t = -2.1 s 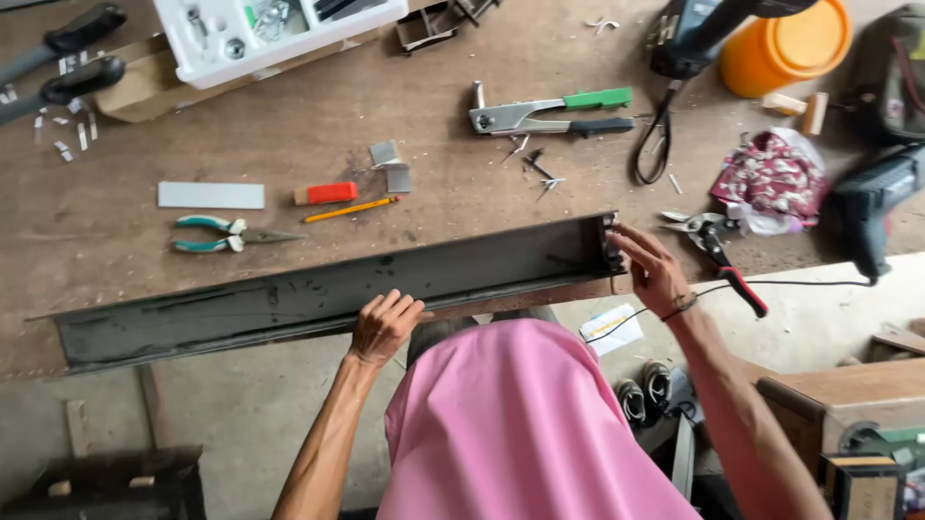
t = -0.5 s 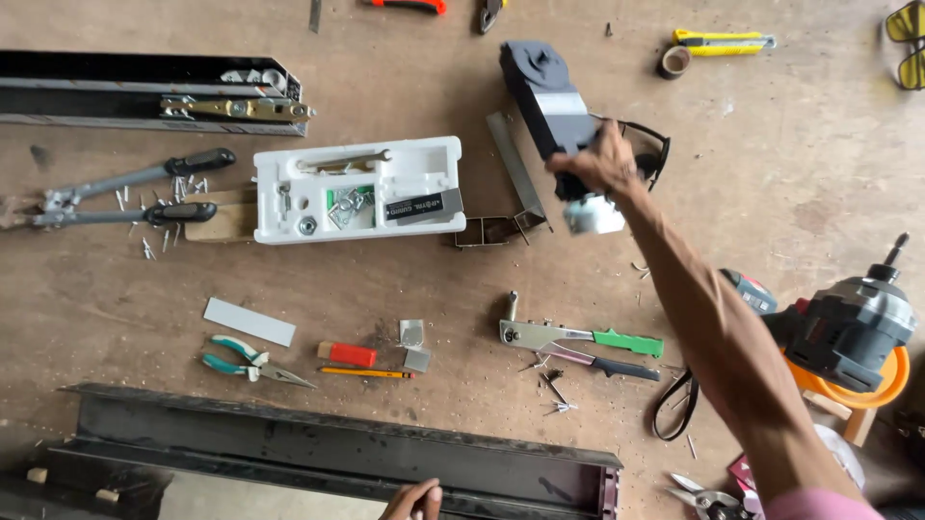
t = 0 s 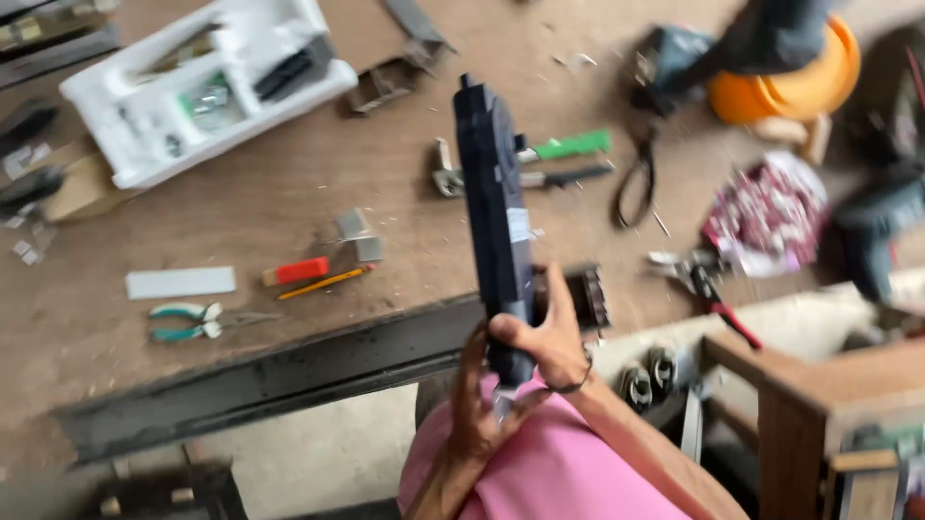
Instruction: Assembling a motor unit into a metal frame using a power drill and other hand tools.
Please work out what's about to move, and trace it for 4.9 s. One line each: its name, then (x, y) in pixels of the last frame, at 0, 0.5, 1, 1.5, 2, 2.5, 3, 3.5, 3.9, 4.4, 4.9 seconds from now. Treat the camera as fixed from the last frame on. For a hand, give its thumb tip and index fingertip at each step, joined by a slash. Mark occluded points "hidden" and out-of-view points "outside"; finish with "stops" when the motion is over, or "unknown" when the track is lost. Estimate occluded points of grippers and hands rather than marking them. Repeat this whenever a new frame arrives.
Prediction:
dark blue motor unit with white label: (494, 231) (498, 388) (489, 382) (464, 377) (472, 370) (467, 374) (452, 346) (454, 341) (454, 335) (439, 345) (436, 342)
long dark metal channel frame: (340, 364) (340, 364) (340, 364) (340, 364) (340, 364) (340, 364) (353, 366) (369, 362) (366, 360) (339, 370) (330, 366)
left hand: (549, 404)/(485, 336) outside/(438, 475) (414, 479)/(419, 431) (381, 435)/(385, 399) (372, 425)/(374, 389) (416, 408)/(373, 404) (395, 370)/(364, 367) (394, 355)/(369, 359) (362, 372)/(356, 374) (330, 361)/(302, 334) (323, 331)/(317, 332)
right hand: (496, 320)/(520, 276) (474, 432)/(488, 426) (461, 415)/(468, 411) (480, 377)/(458, 348) (494, 389)/(456, 340) (487, 406)/(456, 340) (561, 312)/(563, 270) (582, 296)/(584, 261) (546, 283)/(545, 265) (397, 349)/(390, 309) (376, 338)/(370, 297)

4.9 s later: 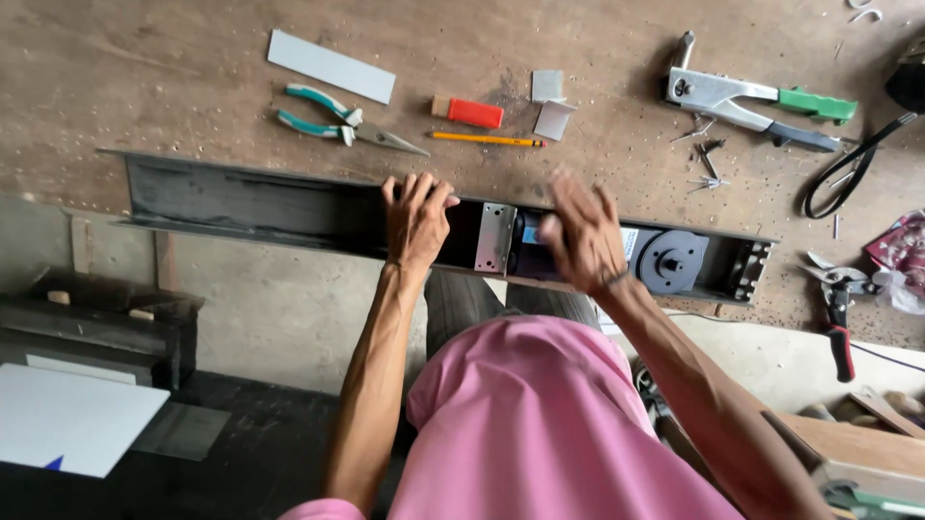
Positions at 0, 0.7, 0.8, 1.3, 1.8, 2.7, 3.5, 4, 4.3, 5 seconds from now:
dark blue motor unit with white label: (596, 250) (596, 250) (596, 250) (596, 250) (596, 250) (649, 260) (664, 264) (661, 265) (677, 266) (701, 268)
long dark metal channel frame: (451, 231) (422, 218) (422, 218) (422, 218) (425, 230) (480, 239) (506, 250) (473, 242) (493, 239) (515, 240)
left hand: (452, 193)/(448, 190) (463, 201)/(441, 164) (463, 201)/(442, 159) (463, 208)/(452, 158) (461, 220)/(457, 208) (537, 260)/(534, 242) (558, 273)/(535, 243) (554, 275)/(536, 246) (559, 275)/(538, 255) (553, 272)/(536, 258)
right hand: (541, 217)/(551, 171) (528, 199)/(531, 159) (531, 190)/(537, 150) (537, 208)/(541, 177) (876, 214)/(882, 183) (745, 292)/(742, 284) (756, 295)/(756, 286) (749, 277)/(762, 282) (708, 265)/(710, 284) (730, 284)/(785, 272)

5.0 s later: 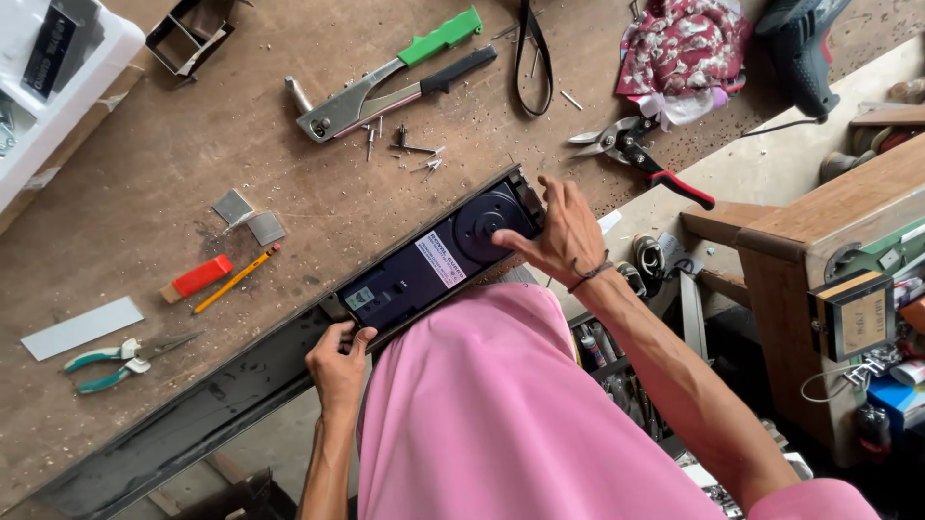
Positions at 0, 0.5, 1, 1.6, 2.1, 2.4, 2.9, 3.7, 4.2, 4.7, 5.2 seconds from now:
dark blue motor unit with white label: (426, 266) (423, 260) (415, 258) (412, 268) (415, 272) (418, 271) (409, 272) (416, 262) (412, 266) stops
left hand: (373, 327)/(356, 324) (365, 324)/(360, 332) (380, 327)/(361, 335) (366, 320)/(354, 329) (360, 310)/(348, 333) (361, 311)/(347, 334) (375, 320)/(341, 329) (380, 328)/(357, 334) (358, 313)/(354, 331) (343, 315)/(340, 333) (342, 314)/(336, 325)
right hand: (494, 235)/(540, 180) (482, 240)/(527, 186) (489, 242)/(525, 188) (478, 232)/(507, 249) (477, 229)/(507, 246) (475, 228)/(505, 246) (474, 231)/(504, 248) (476, 227)/(506, 246) (476, 227)/(504, 247) (473, 224)/(502, 244) (463, 225)/(497, 243)

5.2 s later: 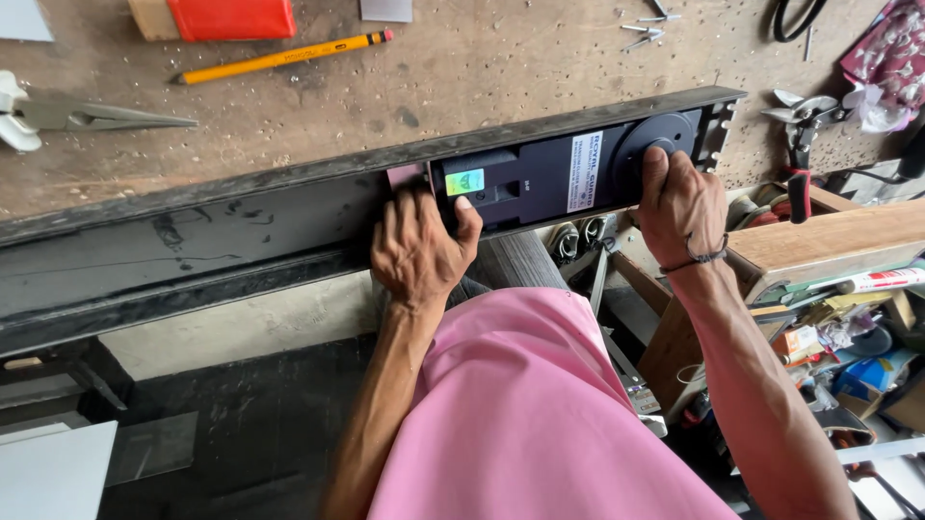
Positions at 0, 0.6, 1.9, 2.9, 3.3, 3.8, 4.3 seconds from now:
dark blue motor unit with white label: (556, 176) (560, 177) (550, 178) (582, 180) stops
long dark metal channel frame: (318, 224) (323, 223) (397, 217) (437, 225) (410, 229) (405, 216) (384, 213)
left hand: (459, 201)/(432, 210) (460, 202)/(432, 208) (490, 225)/(431, 232) (492, 224)/(444, 232) (490, 233)/(444, 229) (500, 224)/(461, 224) (485, 229)/(455, 220)
right hand: (655, 149)/(667, 187) (580, 254)/(594, 240) (707, 189)/(733, 159) (672, 165)/(685, 176) (666, 167)/(673, 177) (667, 159)/(676, 176) (674, 163)/(688, 184)

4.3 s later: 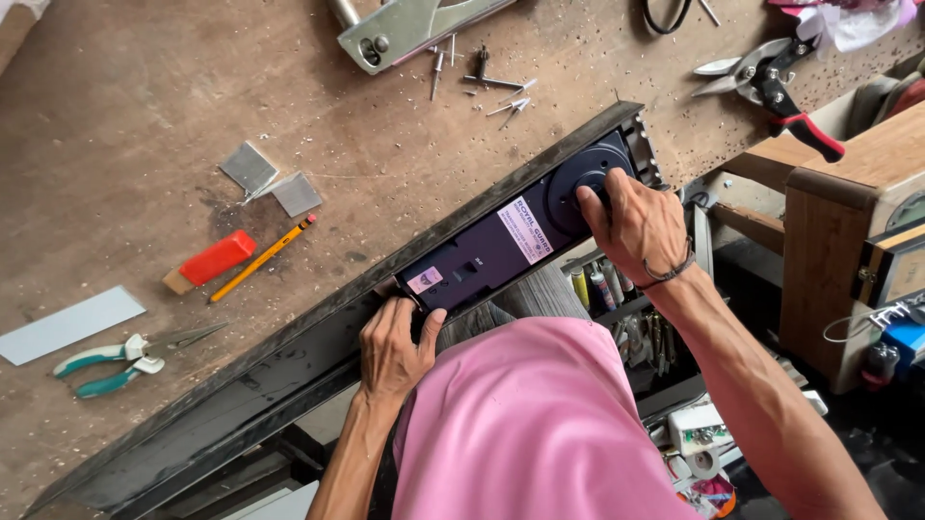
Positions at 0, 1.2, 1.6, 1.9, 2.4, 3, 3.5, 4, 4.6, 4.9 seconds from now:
dark blue motor unit with white label: (506, 240) (493, 242) (495, 232) (494, 229) (511, 240) (483, 254) (479, 259) (485, 248) stops
long dark metal channel frame: (340, 339) (381, 303) (393, 295) (391, 308) (368, 330) (343, 345) (312, 364) (320, 354) (322, 353) (330, 349)
left hand: (440, 310)/(420, 307) (437, 310)/(415, 312) (437, 308)/(416, 315) (436, 310)/(413, 322) (436, 310)/(416, 326) (391, 306)/(395, 331) (416, 330)/(386, 322) (416, 314)/(389, 315) (414, 309)/(381, 303) (370, 312)/(352, 297)

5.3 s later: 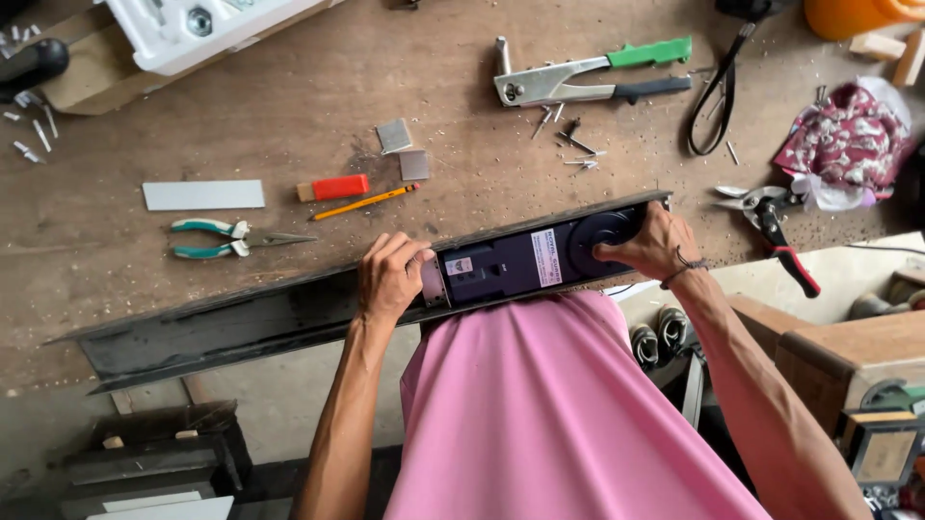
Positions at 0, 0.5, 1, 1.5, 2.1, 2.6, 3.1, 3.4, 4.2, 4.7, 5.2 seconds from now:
dark blue motor unit with white label: (528, 260) (531, 270) (531, 277) (533, 278) (532, 279) (531, 279) (538, 275) (531, 272) (527, 273) (525, 266) (522, 275)
left hand: (436, 251)/(430, 248) (432, 251)/(426, 255) (434, 255)/(427, 261) (432, 260)/(427, 267) (427, 259)/(430, 264) (425, 260)/(429, 262) (569, 301)/(574, 227) (588, 301)/(587, 231) (593, 292)/(583, 295) (588, 299)/(528, 308) (596, 269)/(578, 230)
right hand: (590, 255)/(635, 229) (597, 262)/(644, 215) (596, 274)/(637, 227) (601, 284)/(644, 231) (596, 256)/(628, 241) (599, 259)/(629, 236) (597, 243)/(628, 241) (595, 240)/(624, 240) (603, 241)/(631, 244) (609, 234)/(627, 241) (582, 255)/(610, 250)

